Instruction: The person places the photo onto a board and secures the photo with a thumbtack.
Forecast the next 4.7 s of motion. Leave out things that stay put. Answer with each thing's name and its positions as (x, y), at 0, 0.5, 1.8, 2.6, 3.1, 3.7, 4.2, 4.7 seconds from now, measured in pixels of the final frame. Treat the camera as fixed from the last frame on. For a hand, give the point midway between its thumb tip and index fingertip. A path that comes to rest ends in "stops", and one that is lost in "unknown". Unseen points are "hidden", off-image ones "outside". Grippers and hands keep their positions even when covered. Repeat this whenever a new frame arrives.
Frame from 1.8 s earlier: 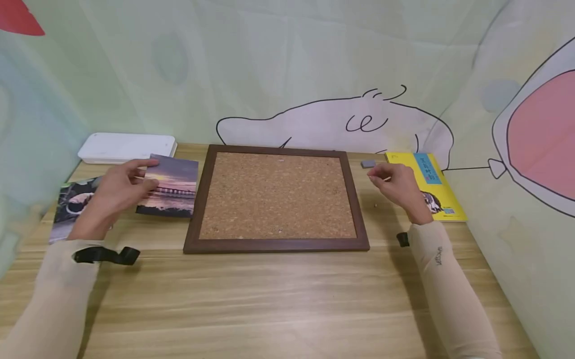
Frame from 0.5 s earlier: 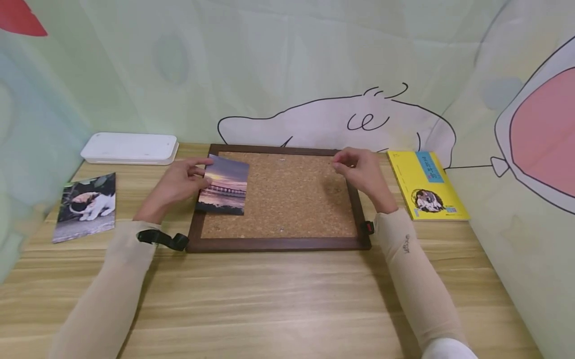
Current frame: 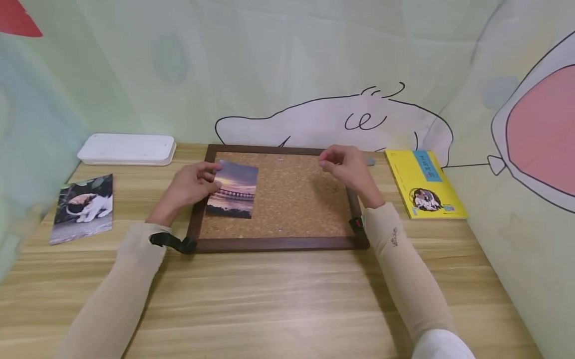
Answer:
small metal thumbtack: (320, 163) (291, 158) (241, 170) stops
right hand: (309, 163) (281, 158) (232, 172) stops

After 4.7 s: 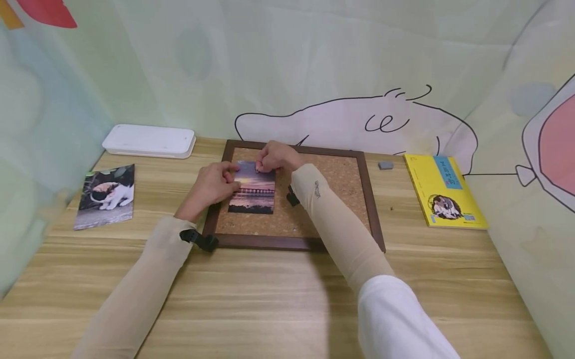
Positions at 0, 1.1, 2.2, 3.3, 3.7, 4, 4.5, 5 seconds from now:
left hand: (229, 177) (230, 177) (230, 177) (221, 172) (192, 165) (164, 164) (123, 170) (103, 177)
right hand: (251, 170) (251, 167) (252, 167) (253, 163) (278, 154) (302, 157) (338, 163) (360, 174)

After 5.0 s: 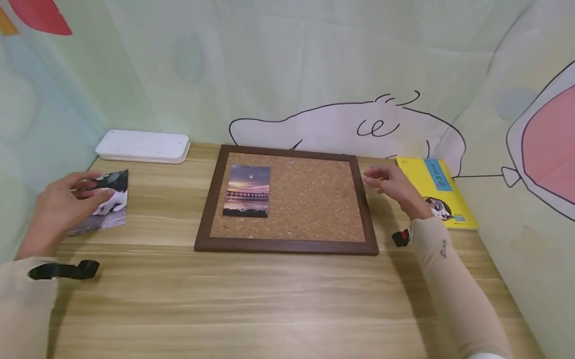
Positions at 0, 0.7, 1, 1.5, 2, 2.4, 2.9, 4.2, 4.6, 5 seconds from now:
cat photo: (103, 201) (103, 201) (99, 202) (98, 202) (100, 202) (104, 204) (119, 197) (207, 174) (229, 172) (253, 172)
small metal thumbtack: (385, 210) (385, 210) (385, 210) (385, 210) (384, 210) (384, 210) (382, 204) (372, 194) (369, 192) (366, 188)
left hand: (96, 182) (81, 187) (83, 190) (80, 195) (86, 197) (87, 198) (93, 187) (179, 161) (201, 158) (226, 159)
right hand: (352, 177) (362, 185) (367, 189) (372, 202) (371, 209) (371, 208) (370, 202) (361, 191) (357, 188) (354, 186)

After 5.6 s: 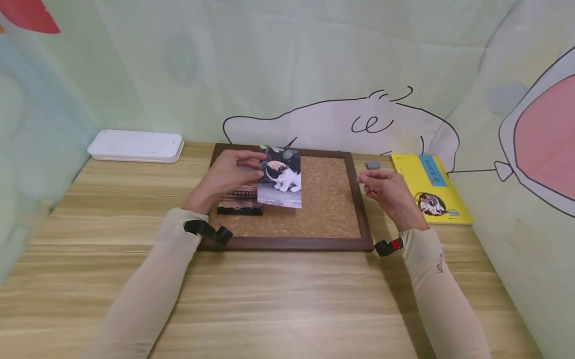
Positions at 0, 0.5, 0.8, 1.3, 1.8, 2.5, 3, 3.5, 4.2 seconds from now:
cat photo: (280, 177) (301, 179) (312, 181) (324, 186) (330, 192) stops
small metal thumbtack: (358, 179) (357, 179) (358, 178) (358, 178) (353, 176) (338, 176) (331, 173) stops
left hand: (254, 167) (276, 168) (287, 171) (301, 176) (306, 183) stops
right hand: (348, 175) (347, 174) (348, 174) (346, 174) (341, 173) (327, 173) (320, 172) stops

